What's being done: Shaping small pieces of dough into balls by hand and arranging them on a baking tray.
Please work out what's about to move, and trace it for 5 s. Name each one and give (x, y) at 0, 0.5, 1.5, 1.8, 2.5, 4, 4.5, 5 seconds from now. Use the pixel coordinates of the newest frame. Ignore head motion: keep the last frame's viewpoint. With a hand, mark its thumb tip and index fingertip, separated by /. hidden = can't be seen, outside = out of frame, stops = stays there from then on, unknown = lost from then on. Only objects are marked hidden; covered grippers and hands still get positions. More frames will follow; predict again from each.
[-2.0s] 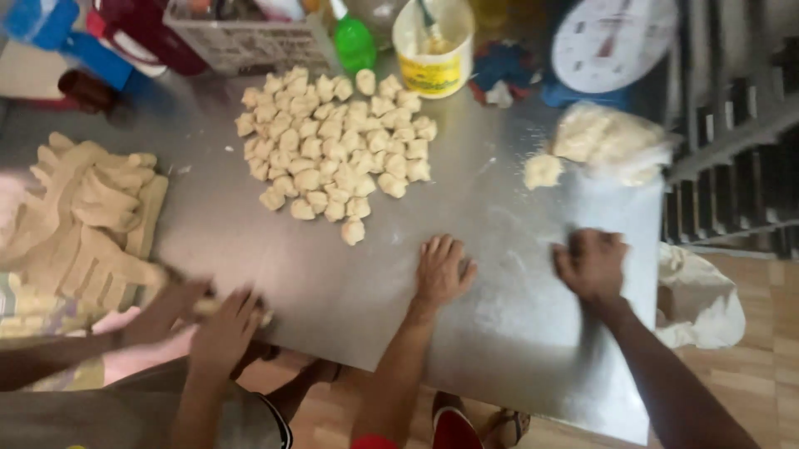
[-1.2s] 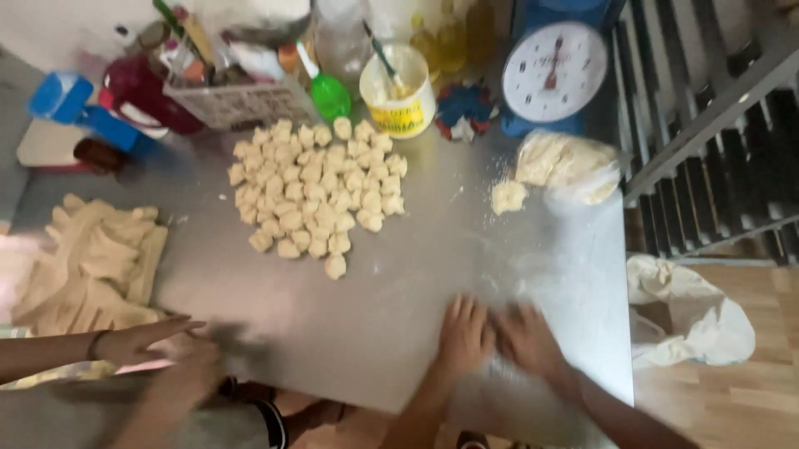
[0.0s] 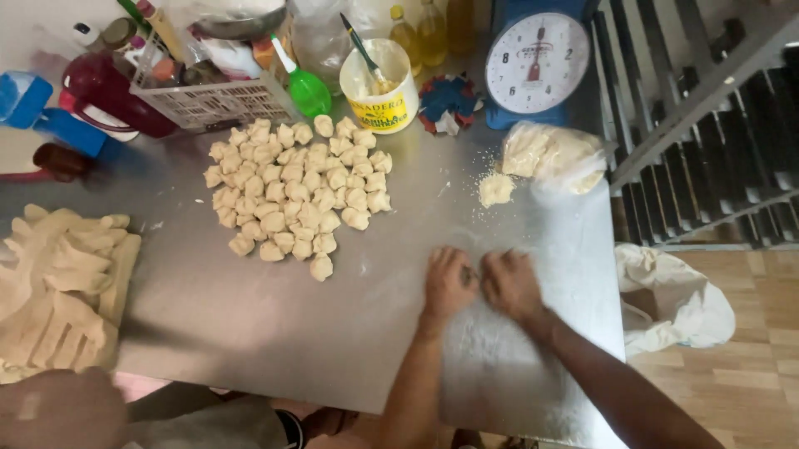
small dough ball: hidden (420, 275) (419, 299) (418, 306) (404, 316) (438, 316) (442, 293) (445, 271)
small dough ball: hidden hidden hidden hidden hidden (501, 228) (509, 257) (518, 287)
left hand: (469, 280)/(463, 274) (429, 271)/(423, 271) (468, 304)/(465, 295) (425, 299)/(420, 301) (414, 307)/(409, 308) (451, 320)/(438, 297) (452, 268)/(446, 241) (448, 284)/(442, 257)
right hand: (488, 282)/(489, 267) (535, 273)/(538, 267) (494, 313)/(493, 300) (541, 296)/(548, 288) (525, 287)/(532, 275) (495, 242)/(507, 210) (464, 258)/(457, 231) (511, 304)/(534, 284)

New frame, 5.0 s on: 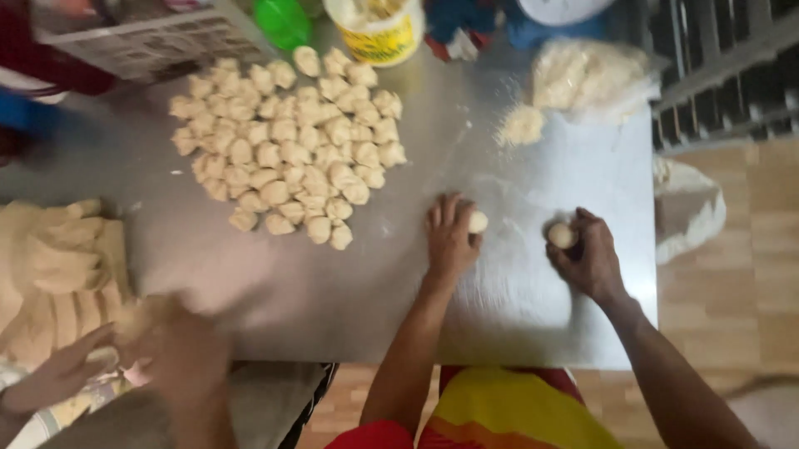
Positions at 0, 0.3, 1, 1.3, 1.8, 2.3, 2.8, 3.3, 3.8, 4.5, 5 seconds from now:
small dough ball: (477, 222) (477, 224) (476, 229) (462, 280) outside outside outside outside outside outside outside
small dough ball: (561, 234) (561, 236) (561, 236) (539, 267) (545, 386) outside outside outside outside outside outside
left hand: (481, 236)/(474, 209) (499, 186)/(476, 164) (472, 181)/(470, 172) (475, 281)/(460, 277) outside outside outside outside outside outside outside
right hand: (551, 251)/(576, 228) (572, 201)/(602, 177) (579, 170)/(573, 160) (545, 263)/(521, 250) (540, 377)/(524, 359) outside outside outside outside outside outside

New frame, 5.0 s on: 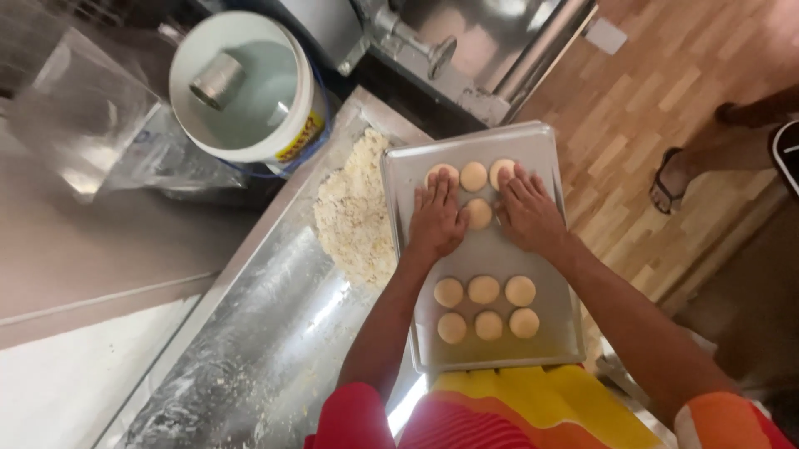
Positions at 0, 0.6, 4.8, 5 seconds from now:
left hand: (467, 209)/(455, 176) (453, 213)/(447, 185) outside outside
right hand: (498, 204)/(501, 172) (556, 232)/(565, 211) outside outside

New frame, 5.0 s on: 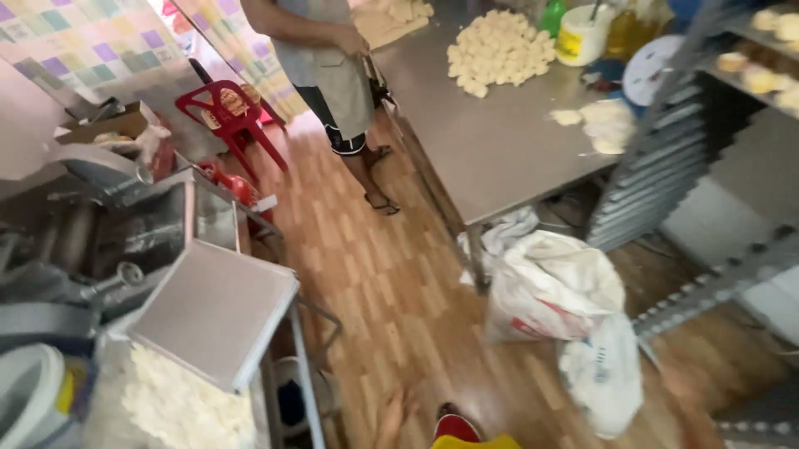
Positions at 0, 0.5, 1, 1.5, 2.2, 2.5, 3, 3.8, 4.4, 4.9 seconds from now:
left hand: (402, 378)/(409, 377) (386, 204)/(402, 203) (374, 176)/(373, 168) (437, 114)/(437, 113) (483, 128)/(481, 127) (451, 130)/(452, 132) (469, 135)/(475, 137) (446, 130)/(449, 133) (454, 143)/(455, 138) (481, 128)/(478, 121)
right hand: (571, 333)/(567, 312) (443, 208)/(445, 189) (453, 100)/(464, 86) (450, 143)/(460, 142) (500, 145)/(508, 148) (495, 179)/(504, 173) (484, 173)/(492, 156) (486, 173)/(491, 169) (470, 169)/(469, 167) (497, 154)/(507, 150)

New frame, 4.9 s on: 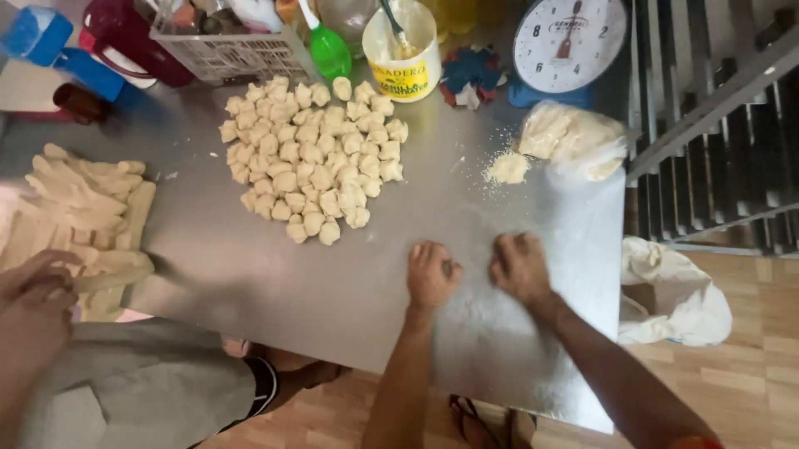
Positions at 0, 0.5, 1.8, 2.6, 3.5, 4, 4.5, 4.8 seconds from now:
left hand: (454, 265)/(444, 262) (441, 269)/(433, 266) (445, 272)/(444, 272) (541, 274)/(537, 267) unknown
right hand: (493, 264)/(501, 250) (526, 253)/(534, 242) (540, 242)/(542, 232) (707, 224)/(691, 214) outside outside outside outside

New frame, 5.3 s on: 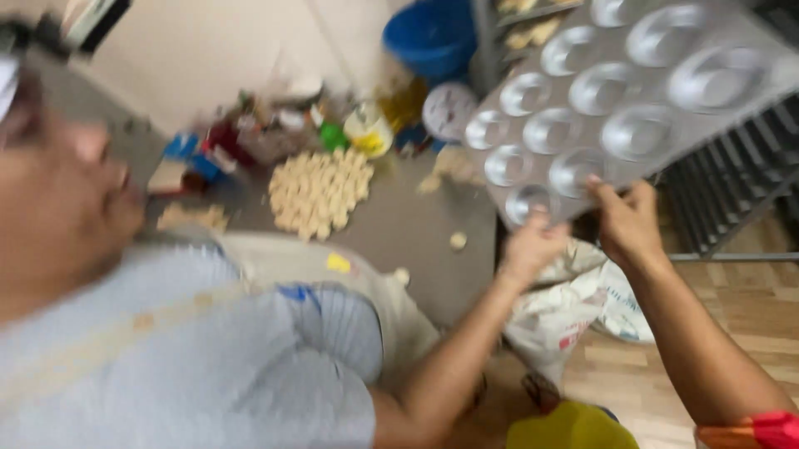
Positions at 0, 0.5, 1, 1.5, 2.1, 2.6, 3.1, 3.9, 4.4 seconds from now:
small dough ball: (401, 277) (401, 277) (401, 277) (407, 285) (413, 254) (410, 215) (424, 234) (422, 222) (421, 215)
small dough ball: (458, 239) (458, 239) (458, 239) (443, 247) (427, 187) (426, 192) (444, 201) (485, 236) (464, 214)
metal muffin tin: (605, 100) (324, 293) stops
left hand: (552, 216)/(549, 217) (415, 445)/(418, 441) (424, 318)/(414, 315) (396, 284)/(385, 282) (340, 242)/(345, 233) (414, 221)/(415, 217) (421, 238)/(426, 234) (432, 200)/(422, 188) (422, 220)/(422, 215)
right hand: (597, 180)/(607, 192) (503, 257)/(495, 250) (477, 250)/(482, 245) (448, 266)/(450, 254) (431, 202)/(438, 188) (438, 207)/(440, 193) (454, 223)/(452, 203) (491, 252)/(497, 242) (469, 233)/(472, 219)

